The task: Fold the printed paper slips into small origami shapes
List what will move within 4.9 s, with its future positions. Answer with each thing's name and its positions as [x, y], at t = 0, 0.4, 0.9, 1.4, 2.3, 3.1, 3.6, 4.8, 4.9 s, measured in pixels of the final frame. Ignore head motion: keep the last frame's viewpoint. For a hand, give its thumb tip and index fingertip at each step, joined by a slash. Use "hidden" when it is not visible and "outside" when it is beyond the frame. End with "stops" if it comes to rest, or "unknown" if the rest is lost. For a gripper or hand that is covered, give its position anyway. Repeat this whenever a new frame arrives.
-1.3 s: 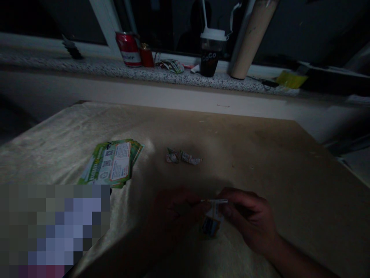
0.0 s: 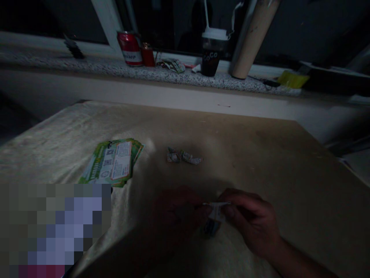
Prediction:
printed paper slip: [215, 215] [215, 216] [216, 215] [217, 218] [224, 209] [225, 210] stops
left hand: [204, 207]/[207, 212] [208, 208]/[209, 215] [209, 211]/[211, 219] [217, 216]/[212, 225] [215, 216]/[211, 221] [218, 218]/[213, 223] stops
right hand: [223, 208]/[216, 211] [224, 212]/[217, 209] [222, 212]/[220, 209] [221, 213]/[218, 214] [227, 197]/[221, 201] [227, 198]/[224, 204] [226, 199]/[224, 205] [227, 199]/[225, 210] [228, 200]/[225, 211]

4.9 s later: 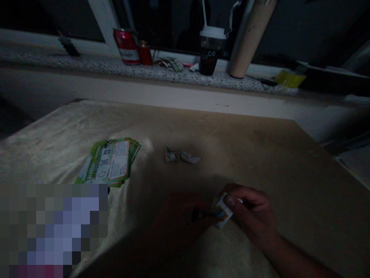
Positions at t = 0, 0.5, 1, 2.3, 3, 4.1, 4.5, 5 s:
printed paper slip: [224, 210] [223, 210] [223, 210] [220, 213] [215, 212] [212, 208] [211, 208] [208, 209]
left hand: [215, 217]/[211, 223] [218, 218]/[209, 223] [216, 216]/[213, 221] [211, 210]/[214, 214] [206, 210]/[210, 214] [203, 205]/[208, 209] [201, 203]/[205, 205] [198, 196]/[199, 200]
right hand: [226, 198]/[223, 210] [225, 199]/[223, 208] [225, 198]/[223, 207] [217, 215]/[213, 216] [222, 211]/[223, 217] [219, 209]/[222, 213] [224, 205]/[222, 207] [219, 199]/[221, 204]

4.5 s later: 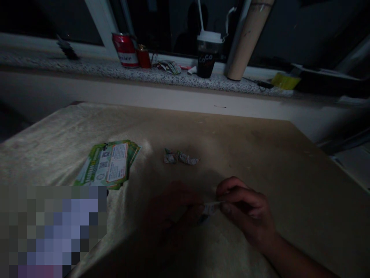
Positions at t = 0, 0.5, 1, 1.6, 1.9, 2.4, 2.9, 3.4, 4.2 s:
printed paper slip: [209, 209] [206, 210] [196, 210] stops
left hand: [199, 204]/[203, 206] [197, 197]/[198, 201] [190, 193]/[191, 200] [190, 195]/[190, 199] stops
right hand: [222, 206]/[220, 208] [217, 200]/[219, 205] [206, 198]/[207, 202] [205, 196]/[205, 199] [206, 201]/[205, 201] [204, 205]/[209, 209] [202, 204]/[208, 209] [204, 197]/[205, 201] [199, 215]/[202, 211]

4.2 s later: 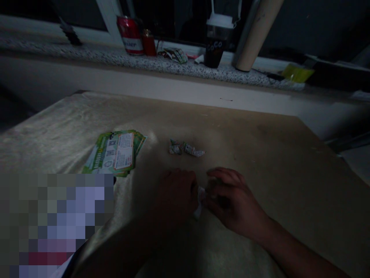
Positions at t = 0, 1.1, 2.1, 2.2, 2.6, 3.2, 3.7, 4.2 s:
printed paper slip: [200, 201] [200, 187] [217, 181] [218, 181] [220, 182] [214, 180] [218, 181] [212, 185]
left hand: [193, 187]/[193, 191] [197, 176]/[196, 176] [205, 182]/[203, 189] [205, 181]/[205, 190] [210, 195]/[209, 205] [212, 199]/[209, 216] [212, 195]/[208, 211] unknown
right hand: [203, 204]/[206, 200] [217, 202]/[208, 198] [221, 183]/[225, 187] [221, 183]/[225, 187] [225, 180]/[226, 183] [217, 189]/[218, 191] [215, 190]/[223, 204] [216, 194]/[222, 208]

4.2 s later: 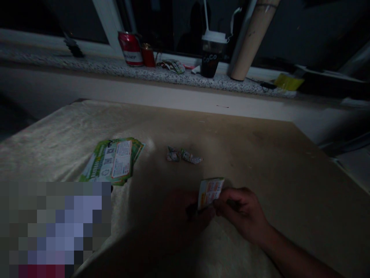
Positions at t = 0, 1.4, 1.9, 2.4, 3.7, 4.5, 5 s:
printed paper slip: [210, 193] [208, 209] [205, 194] [217, 216] [206, 184] [209, 195] [208, 202]
right hand: [213, 203]/[219, 217] [213, 206]/[217, 207] [225, 189]/[220, 187] [225, 184]/[224, 193] [215, 198]/[215, 206] [216, 200]/[218, 206] [217, 194]/[221, 199]

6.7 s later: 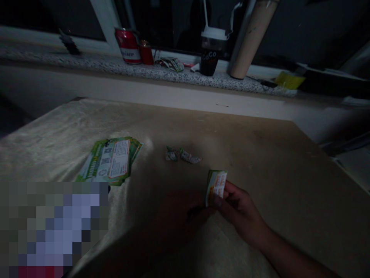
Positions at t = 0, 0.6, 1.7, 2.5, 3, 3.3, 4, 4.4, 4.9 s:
printed paper slip: [216, 188] [213, 190] [205, 198] [208, 196] [205, 199] [203, 200] [206, 200] [202, 200] [205, 201]
left hand: [215, 206]/[205, 222] [208, 199]/[208, 205] [205, 204]/[206, 209] [204, 201]/[196, 218] [184, 206]/[207, 200] [188, 209]/[203, 209] [197, 201]/[200, 200] [192, 214]/[194, 205] [193, 197]/[194, 200]
right hand: [213, 198]/[205, 194] [214, 198]/[209, 210] [204, 219]/[213, 171] [214, 200]/[204, 191] [212, 203]/[202, 193] [212, 207]/[201, 196] [209, 208]/[200, 197] [209, 210]/[201, 197] [208, 212]/[200, 198]

